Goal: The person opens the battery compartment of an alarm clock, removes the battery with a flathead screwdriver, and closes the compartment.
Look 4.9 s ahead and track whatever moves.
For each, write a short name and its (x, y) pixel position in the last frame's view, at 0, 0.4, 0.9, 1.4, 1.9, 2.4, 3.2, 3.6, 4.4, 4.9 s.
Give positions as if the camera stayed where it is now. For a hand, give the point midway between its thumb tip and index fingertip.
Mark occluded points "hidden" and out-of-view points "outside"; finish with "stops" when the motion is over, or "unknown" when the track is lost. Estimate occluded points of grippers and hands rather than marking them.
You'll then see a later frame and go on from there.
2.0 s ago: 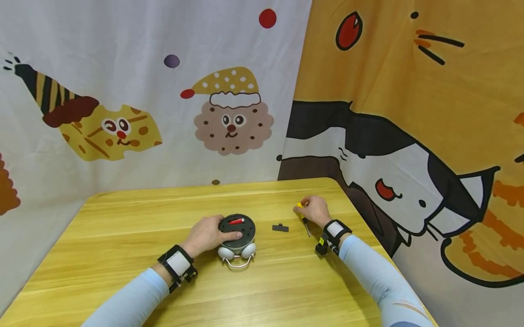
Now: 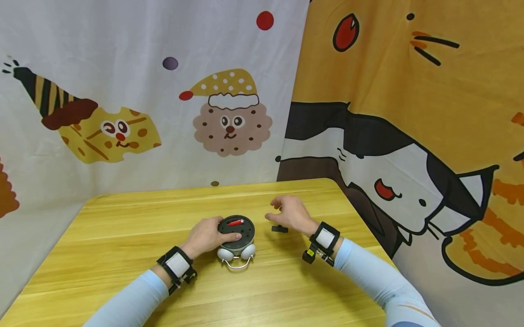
right hand: (271, 212) (261, 216) (251, 224) (246, 227) (245, 227) (244, 226) (237, 218) (237, 218) (240, 221) (247, 217)

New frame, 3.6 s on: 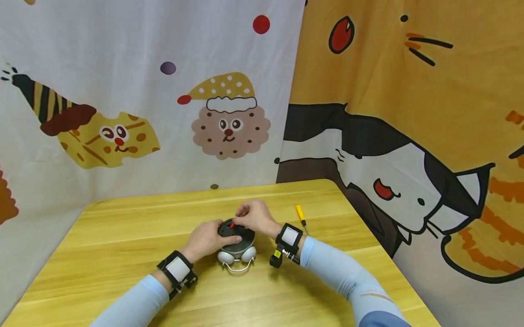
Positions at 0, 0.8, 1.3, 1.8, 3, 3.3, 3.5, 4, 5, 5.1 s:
red battery: (233, 224) (236, 225) (243, 220) (253, 214) (285, 211) (297, 209) (303, 210) (315, 212) (320, 216) (320, 216)
right hand: (236, 221) (239, 223) (247, 220) (258, 214) (291, 212) (302, 210) (309, 210) (320, 213) (324, 219) (325, 220)

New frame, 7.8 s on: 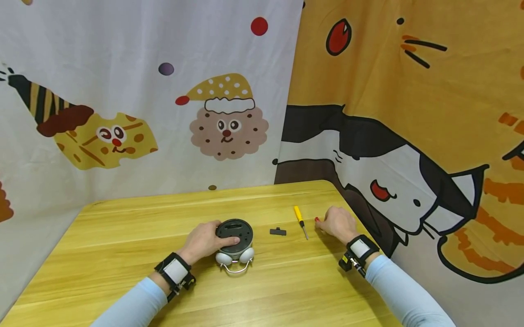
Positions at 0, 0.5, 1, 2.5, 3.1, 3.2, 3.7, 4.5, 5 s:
black battery compartment cover: (278, 232) (278, 232) (278, 232) (276, 232) (273, 224) (272, 222) (262, 217) (248, 218) (240, 222)
right hand: (325, 228) (309, 216) (292, 221) (281, 234) (277, 225) (276, 224) (267, 218) (252, 218) (245, 221)

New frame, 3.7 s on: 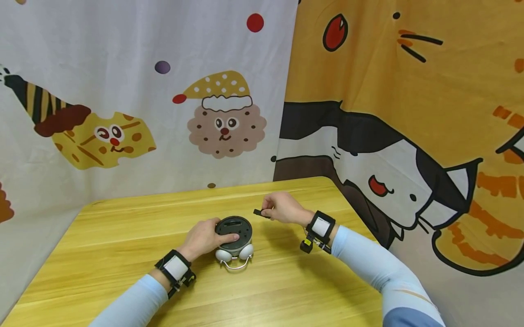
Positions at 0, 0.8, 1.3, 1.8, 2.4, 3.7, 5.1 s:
black battery compartment cover: (260, 213) (247, 215) (238, 219) (234, 221) stops
right hand: (265, 214) (251, 215) (244, 218) (239, 222) (234, 221) (233, 223) (244, 239)

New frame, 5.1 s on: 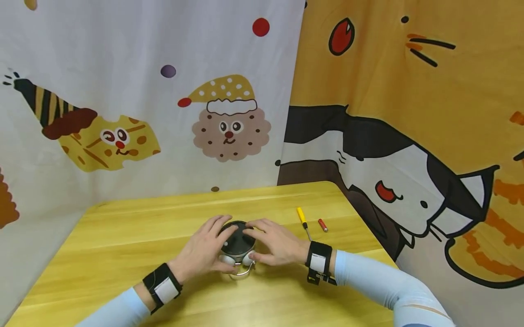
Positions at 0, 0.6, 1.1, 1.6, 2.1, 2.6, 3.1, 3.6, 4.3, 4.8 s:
white twin-bell alarm clock: (237, 244) (239, 244) (238, 244) (239, 244) (239, 242) (239, 242) (240, 241) (239, 239) (238, 234) (237, 233)
left hand: (239, 250) (237, 260) (236, 260) (236, 259) (236, 254) (238, 249) (238, 243) (236, 238) stops
right hand: (248, 244) (252, 255) (249, 257) (250, 255) (251, 251) (253, 247) (252, 244) (251, 240) (252, 231) (250, 234)

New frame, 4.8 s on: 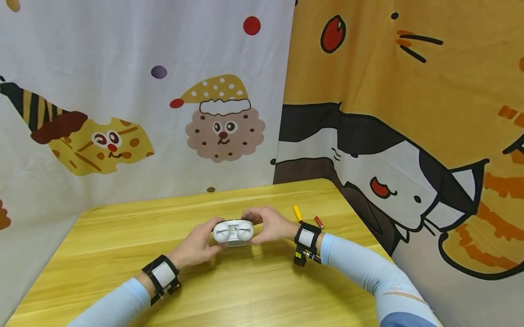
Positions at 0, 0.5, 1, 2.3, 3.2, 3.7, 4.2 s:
right hand: (246, 234) (245, 229) (246, 224) stops

